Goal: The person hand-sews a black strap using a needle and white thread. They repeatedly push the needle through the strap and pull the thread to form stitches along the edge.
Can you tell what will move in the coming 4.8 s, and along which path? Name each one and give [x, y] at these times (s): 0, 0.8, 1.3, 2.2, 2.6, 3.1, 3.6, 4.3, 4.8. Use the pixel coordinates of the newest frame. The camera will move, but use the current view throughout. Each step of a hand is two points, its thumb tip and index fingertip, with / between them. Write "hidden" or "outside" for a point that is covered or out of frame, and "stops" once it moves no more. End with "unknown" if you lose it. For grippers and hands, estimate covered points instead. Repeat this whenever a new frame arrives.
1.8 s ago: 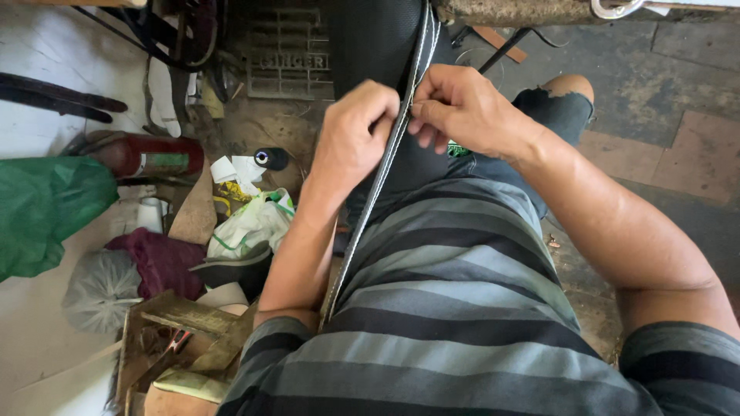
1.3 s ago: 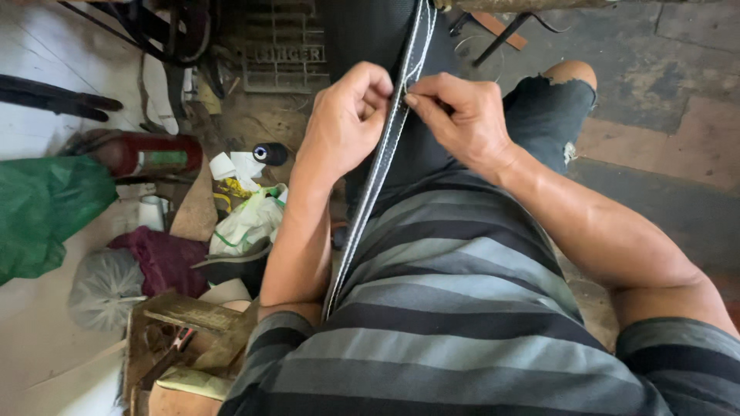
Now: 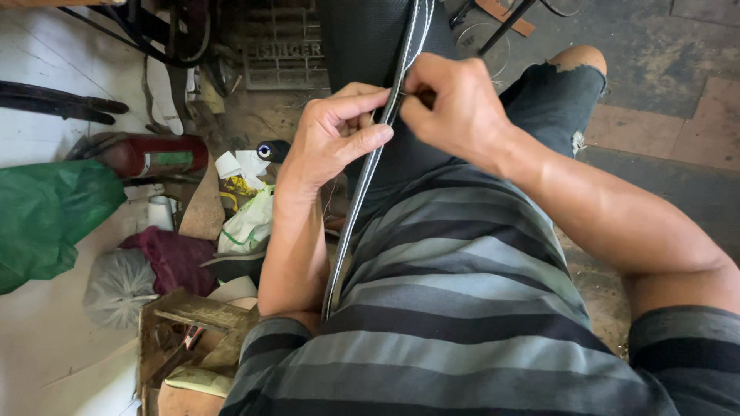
black strap with white stitching: [377, 148] [386, 147] [380, 146] [382, 149] [378, 151] [380, 150] [387, 134] [387, 143] [382, 145]
left hand: [390, 132]/[393, 94] [376, 108]/[383, 97] [369, 108]/[373, 115] [387, 128]/[387, 96] [387, 129]/[394, 97] [387, 127]/[394, 93] [377, 113]/[384, 95] [378, 112]/[385, 117] [388, 107]/[380, 105]
right hand: [415, 97]/[414, 98] [409, 93]/[418, 106] [404, 94]/[412, 103] [421, 109]/[412, 103] [423, 102]/[414, 106] [421, 104]/[414, 107] [423, 102]/[420, 81] [408, 101]/[416, 106] [405, 131]/[406, 126]

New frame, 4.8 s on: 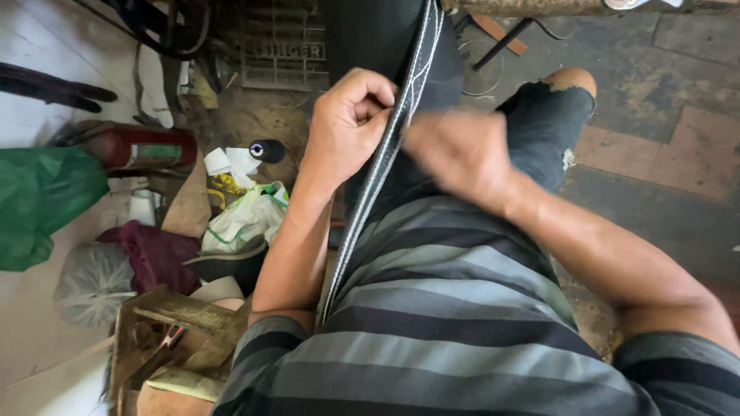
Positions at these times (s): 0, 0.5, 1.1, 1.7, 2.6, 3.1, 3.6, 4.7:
metal sewing needle: hidden [415, 115] [412, 111] [414, 112] [394, 102] [397, 117] [401, 105] [414, 118]
left hand: [394, 113]/[388, 110] [388, 139]/[389, 108] [391, 139]/[394, 108] [393, 139]/[400, 109] [384, 100]/[383, 97] [379, 131]/[387, 125] [388, 120]/[384, 130] [387, 147]/[390, 111]
right hand: [411, 137]/[411, 132] [421, 124]/[414, 114] [423, 115]/[412, 110] [425, 117]/[413, 119] [418, 117]/[416, 96] [420, 118]/[417, 122] [416, 112]/[414, 116] [422, 125]/[411, 118]

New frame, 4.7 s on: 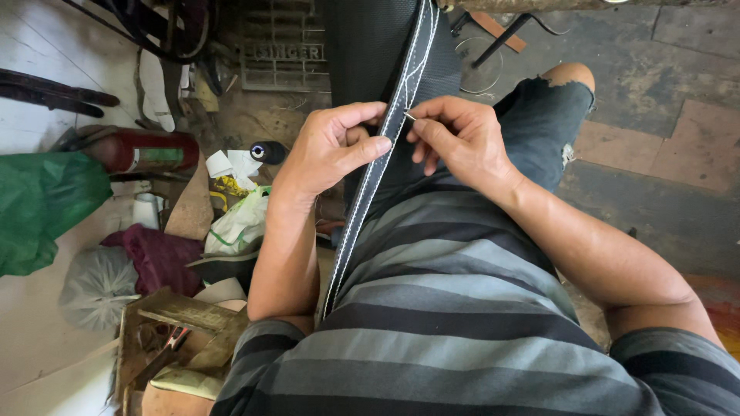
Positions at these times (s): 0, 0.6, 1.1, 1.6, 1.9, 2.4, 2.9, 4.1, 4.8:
black strap with white stitching: [382, 155] [375, 141] [388, 145] [384, 151] [382, 152] [383, 151] [381, 154] [389, 153] [381, 153]
metal sewing needle: [410, 117] [395, 120] [379, 123] [394, 126] [401, 128] [413, 131] [409, 122] [390, 114] [402, 124]
white thread: hidden hidden [363, 135] hidden hidden hidden [317, 207] hidden hidden
left hand: [385, 146]/[387, 110] [383, 145]/[384, 108] [366, 139]/[367, 140] [375, 122]/[382, 123] [365, 125]/[371, 132] [375, 134]/[382, 117] [383, 149]/[387, 115] [378, 114]/[387, 110] [391, 124]/[390, 111]
right hand: [419, 123]/[408, 117] [405, 111]/[402, 110] [417, 119]/[416, 111] [406, 115]/[413, 121] [404, 112]/[408, 120] [418, 145]/[407, 136] [417, 128]/[408, 123] [407, 123]/[414, 128] [401, 159]/[394, 151]

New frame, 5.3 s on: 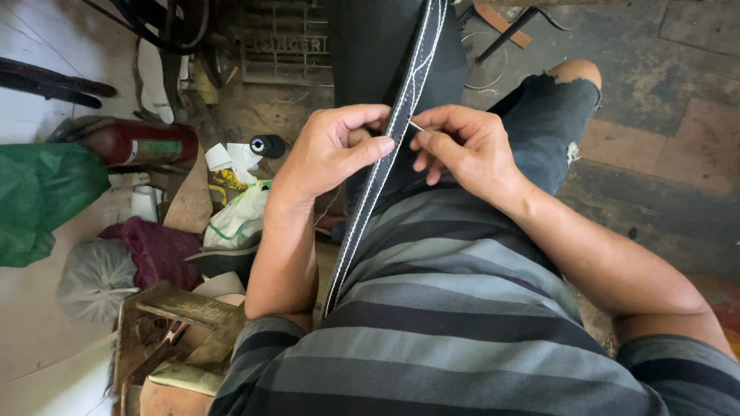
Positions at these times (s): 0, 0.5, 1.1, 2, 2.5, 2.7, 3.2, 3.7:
metal sewing needle: [416, 126] [413, 120] [385, 123] [406, 130] [416, 134] [415, 129] [411, 123] [387, 137]
white thread: [327, 208] [333, 193] [343, 171] [331, 195] [326, 207] stops
left hand: [387, 145]/[392, 114] [396, 146]/[402, 116] [368, 135]/[369, 149] [391, 126]/[394, 120] [388, 150]/[389, 119] [388, 152]/[392, 122] [392, 155]/[399, 123] [377, 153]/[381, 152]
right hand: [422, 137]/[412, 126] [422, 122]/[419, 116] [432, 131]/[423, 121] [415, 120]/[414, 113] [423, 143]/[415, 136] [420, 137]/[410, 130] [419, 124]/[415, 119] [429, 138]/[421, 125]

